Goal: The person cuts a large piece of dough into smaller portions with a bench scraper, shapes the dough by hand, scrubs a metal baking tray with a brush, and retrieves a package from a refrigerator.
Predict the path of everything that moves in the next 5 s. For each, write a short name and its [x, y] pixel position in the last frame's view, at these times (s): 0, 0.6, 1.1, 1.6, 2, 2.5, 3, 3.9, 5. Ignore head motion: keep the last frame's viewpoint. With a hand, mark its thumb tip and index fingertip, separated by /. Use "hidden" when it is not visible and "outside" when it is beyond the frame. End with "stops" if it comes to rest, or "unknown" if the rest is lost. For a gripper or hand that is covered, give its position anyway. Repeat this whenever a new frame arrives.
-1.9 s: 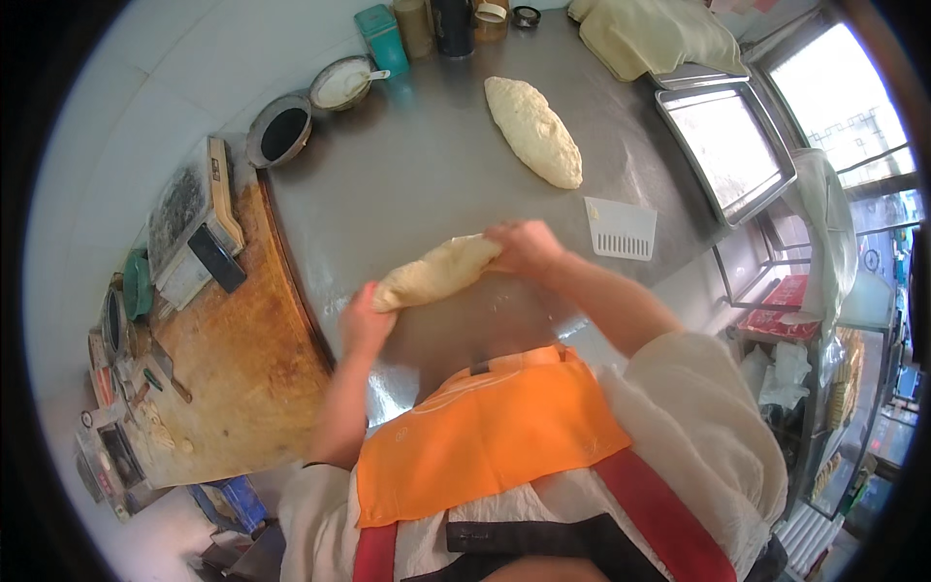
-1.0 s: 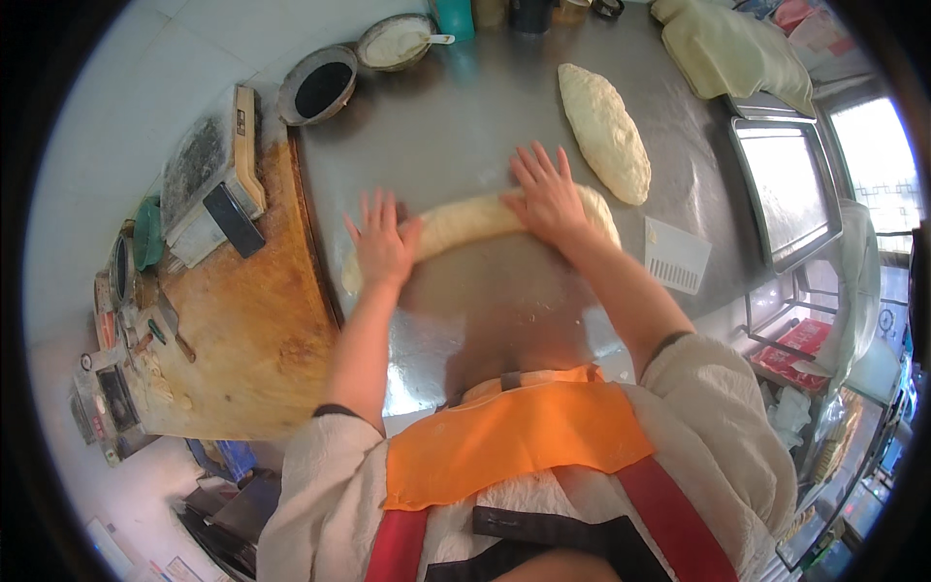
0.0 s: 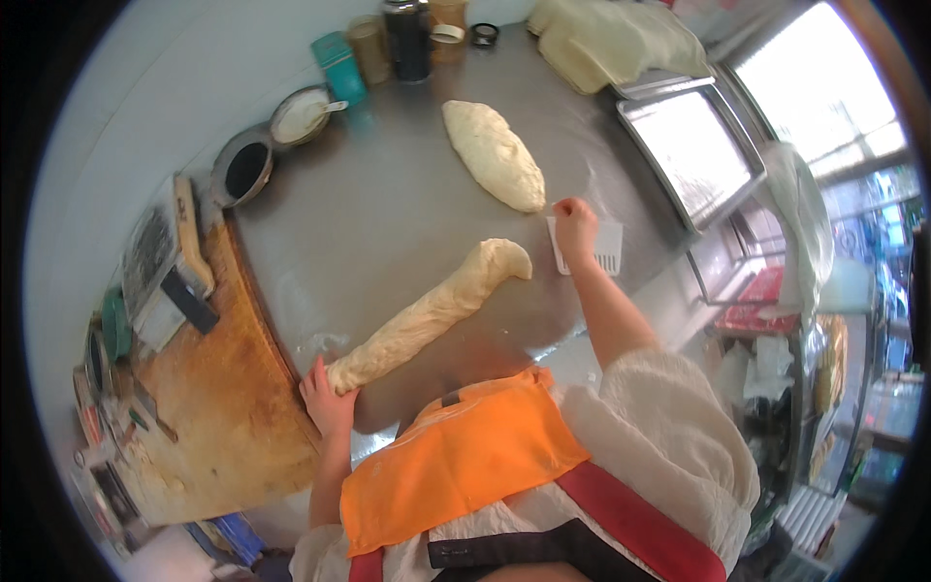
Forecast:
first dough log: [429, 316] [401, 324] [385, 264] [447, 346] [464, 384] [427, 307] [421, 324] [407, 335] [426, 313]
white plastic bench scraper: [589, 246] [589, 246] [589, 246] [589, 246] [589, 246] [589, 246] [575, 261] [346, 379] [375, 361]
left hand: [353, 387]/[322, 358] [334, 383]/[317, 361] [346, 298]/[309, 276] [441, 403]/[423, 365] [429, 427]/[411, 392] [363, 331]/[335, 309] [365, 375]/[356, 353] [348, 389]/[329, 363] [378, 374]/[350, 341]
right hand: [552, 209]/[553, 209] [478, 270]/[491, 241] [371, 259]/[381, 217] [464, 385]/[444, 359] [508, 390]/[489, 355] [397, 346]/[379, 316] [570, 270]/[596, 238] [363, 377]/[374, 378] [384, 352]/[392, 350]

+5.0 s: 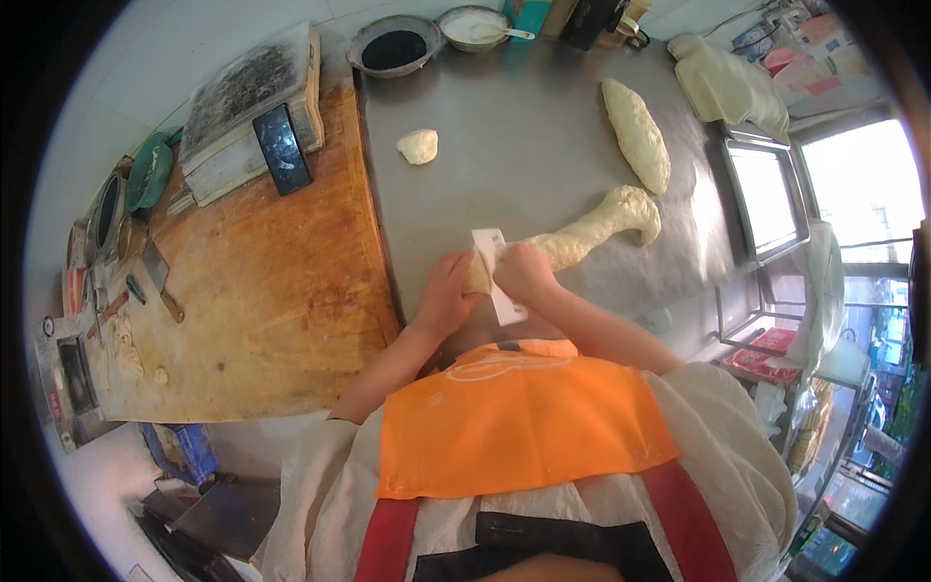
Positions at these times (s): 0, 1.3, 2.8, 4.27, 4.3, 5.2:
first dough log: [579, 237] [597, 223] [552, 232] [552, 232] [552, 232] [605, 222]
white plastic bench scraper: [496, 274] [522, 246] [610, 221] [638, 212] [652, 213] [601, 233]
small dough piece: [476, 274] [416, 197] stops
small dough piece: hidden [500, 244] [457, 153] stops
left hand: [480, 292]/[469, 247] [503, 266]/[493, 228] [527, 185]/[490, 140] [531, 238]/[512, 194] [523, 242]/[503, 193] [581, 249]/[579, 211]
right hand: [502, 268]/[506, 271] [526, 244]/[529, 246] [615, 227]/[611, 229] [641, 217]/[638, 221] [653, 217]/[648, 221] [600, 231]/[603, 235]

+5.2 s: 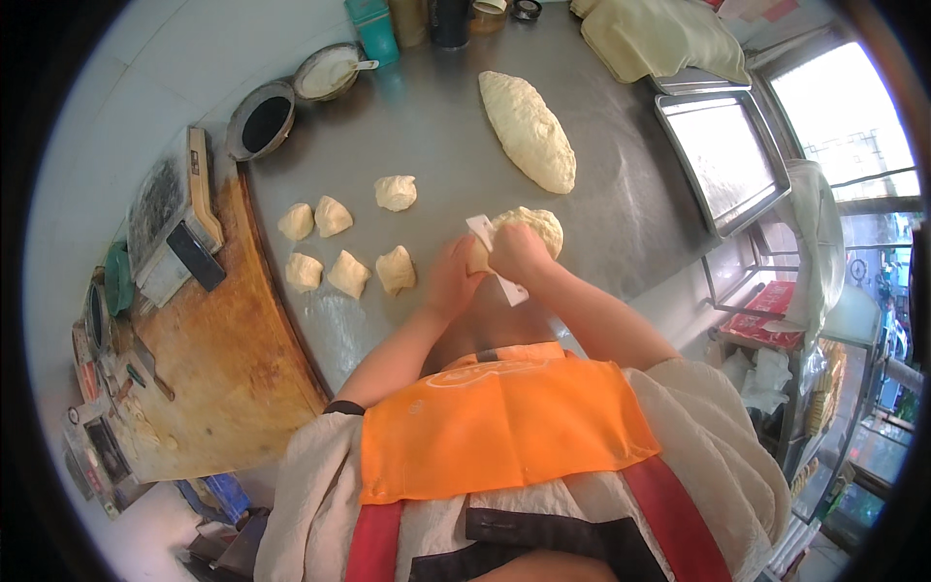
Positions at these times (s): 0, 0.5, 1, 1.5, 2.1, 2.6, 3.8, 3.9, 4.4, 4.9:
first dough log: [529, 227] [513, 233] [499, 235] [528, 235] [533, 228] [537, 222] [492, 263] [487, 272] [487, 261] [484, 258]
white plastic bench scraper: [495, 259] [546, 242] [518, 239] [591, 227] [549, 207] [614, 265] [605, 221] [618, 234] [638, 206] [641, 218]
small dough piece: [477, 256] [421, 242] stops
small dough piece: hidden hidden hidden hidden [501, 205] [463, 195] stops
left hand: [485, 276]/[473, 236] [510, 266]/[503, 210] [507, 257]/[496, 214] [520, 253]/[525, 198] [512, 228]/[495, 192] [553, 266]/[563, 228] [503, 253]/[492, 246] [489, 256]/[478, 244] [500, 275]/[492, 232] [516, 130]/[547, 137]
right hand: [497, 255]/[505, 256] [557, 246]/[557, 249] [520, 231]/[523, 232] [593, 234]/[590, 236] [549, 208]/[547, 212] [614, 272]/[613, 277] [606, 229]/[604, 227] [619, 238]/[618, 235] [614, 192]/[648, 168] [540, 164]/[532, 145]

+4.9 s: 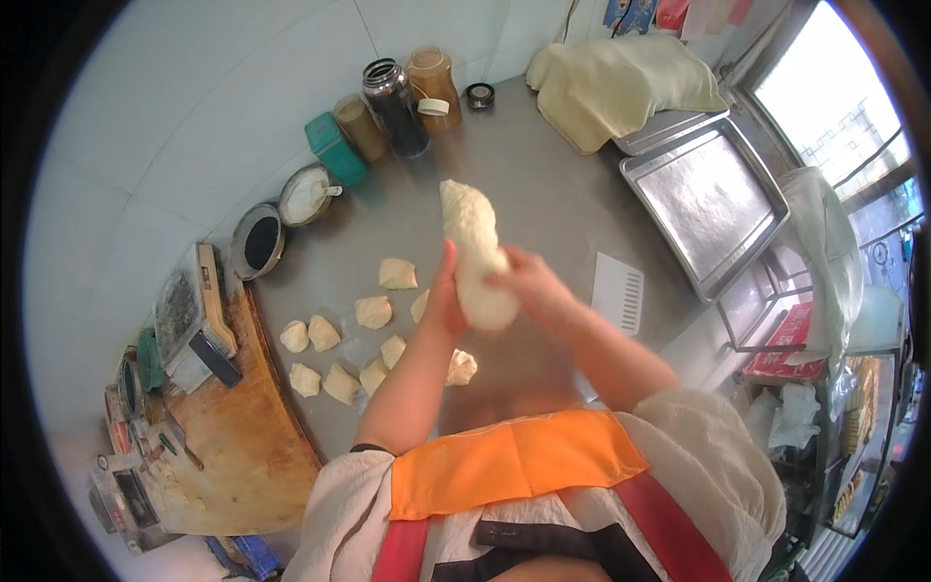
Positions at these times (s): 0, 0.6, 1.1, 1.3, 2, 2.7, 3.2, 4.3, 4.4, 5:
first dough log: [460, 367] [460, 367] [460, 367] [461, 309] [482, 240] stops
second dough log: [477, 256] [513, 344] [474, 409] [462, 415] [444, 412] [478, 431] [468, 364] [433, 391] [430, 392] [461, 370]
white plastic bench scraper: [618, 292] [618, 292] [618, 292] [618, 292] [618, 292] [618, 292] [618, 292] [357, 437] [349, 426] [406, 434]
small dough piece: hidden hidden hidden hidden hidden hidden hidden [361, 444] [355, 440] [326, 438]
left hand: [458, 250]/[495, 246] [425, 428]/[447, 381] [433, 447]/[420, 416] [392, 462]/[383, 419] [370, 462]/[343, 425] [462, 458]/[447, 424] [387, 421]/[346, 405] [375, 451]/[358, 426] [373, 448]/[356, 423] [410, 428]/[392, 394]
right hand: [487, 278]/[485, 255] [635, 246]/[620, 218] [462, 376]/[456, 348] [471, 324]/[460, 307] [519, 392]/[505, 349] [523, 449]/[509, 420] [590, 272]/[626, 239] [384, 447]/[382, 438] [373, 439]/[371, 428] [421, 435]/[427, 425]

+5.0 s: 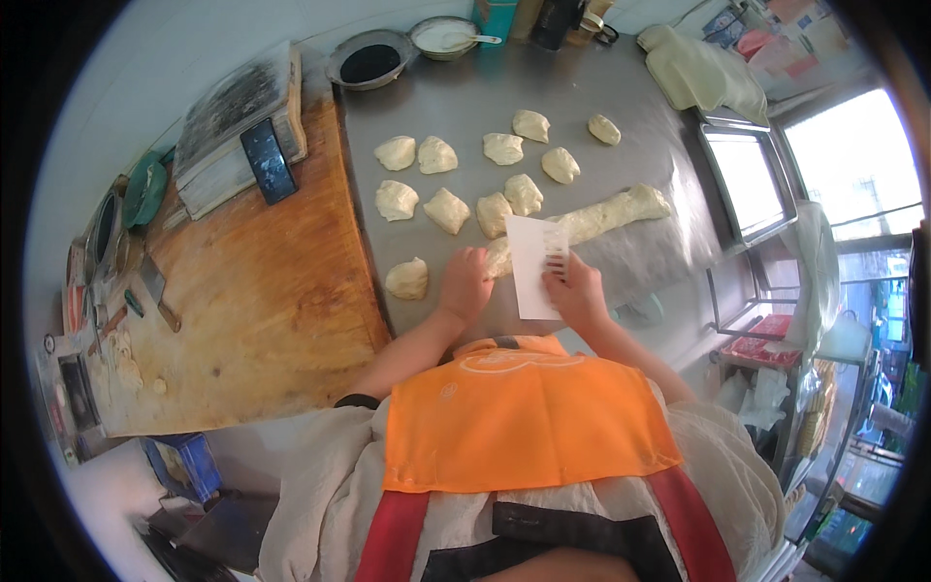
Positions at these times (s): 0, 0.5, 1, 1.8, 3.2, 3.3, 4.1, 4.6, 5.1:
second dough log: [582, 224] [581, 226] [584, 223] [606, 214] [596, 221] [602, 218] [602, 218] [622, 210] [615, 205]
white plastic bench scraper: [537, 266] [492, 261] [584, 272] [541, 261] [579, 226] [575, 221] [599, 222] [638, 221] [658, 207]
small dough piece: hidden [482, 268] [438, 293] stops
small dough piece: hidden hidden hidden [496, 265] [482, 281] [482, 281] [482, 281] hidden hidden
small dough piece: hidden hidden hidden hidden [579, 229] [576, 226] [592, 259] stops
small dough piece: hidden hidden hidden hidden hidden hidden [584, 220] [563, 216] [563, 216]
left hand: [493, 287]/[482, 247] [490, 291]/[472, 254] [514, 291]/[502, 247] [505, 282]/[484, 257] [557, 255]/[556, 216] [554, 250]/[553, 216] [580, 242]/[576, 205] [605, 237]/[607, 190] [608, 236]/[582, 193]
right hand: [548, 273]/[553, 265] [508, 275]/[510, 267] [590, 278]/[591, 268] [546, 262]/[542, 259] [589, 249]/[587, 244] [584, 244]/[583, 240] [602, 231]/[604, 227] [643, 231]/[642, 227] [659, 213]/[656, 211]

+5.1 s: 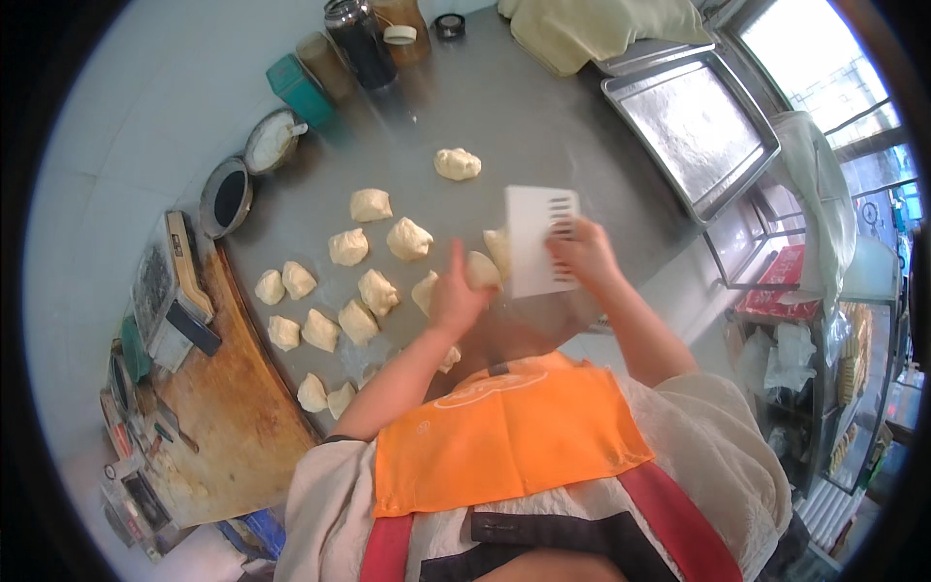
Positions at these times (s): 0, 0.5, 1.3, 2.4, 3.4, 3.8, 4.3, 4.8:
second dough log: [498, 247] [529, 235] [534, 229] [548, 270] stops
white plastic bench scraper: [541, 240] [531, 243] [560, 248] [523, 211] [611, 233] [526, 293] [509, 326] [550, 284]
small dough piece: [425, 292] [425, 292] [425, 292] [425, 292] [425, 292] [447, 302] [434, 298] [434, 298]
small dough piece: [482, 271] [499, 288] stops
small dough piece: hidden [510, 250] [468, 216] [478, 220] [448, 240] stops
left hand: [493, 292]/[456, 247] [517, 277]/[487, 232] [527, 244]/[522, 188] [476, 239]/[470, 178] [544, 233]/[553, 216] [444, 277]/[455, 270] [487, 324]/[485, 304] [545, 309]/[535, 289]
right hand: [547, 244]/[549, 238] [553, 255]/[553, 249] [571, 245]/[570, 240] [542, 217]/[541, 206] [620, 237]/[623, 229] [546, 299]/[547, 285] [519, 329]/[521, 323] [579, 289]/[572, 283]

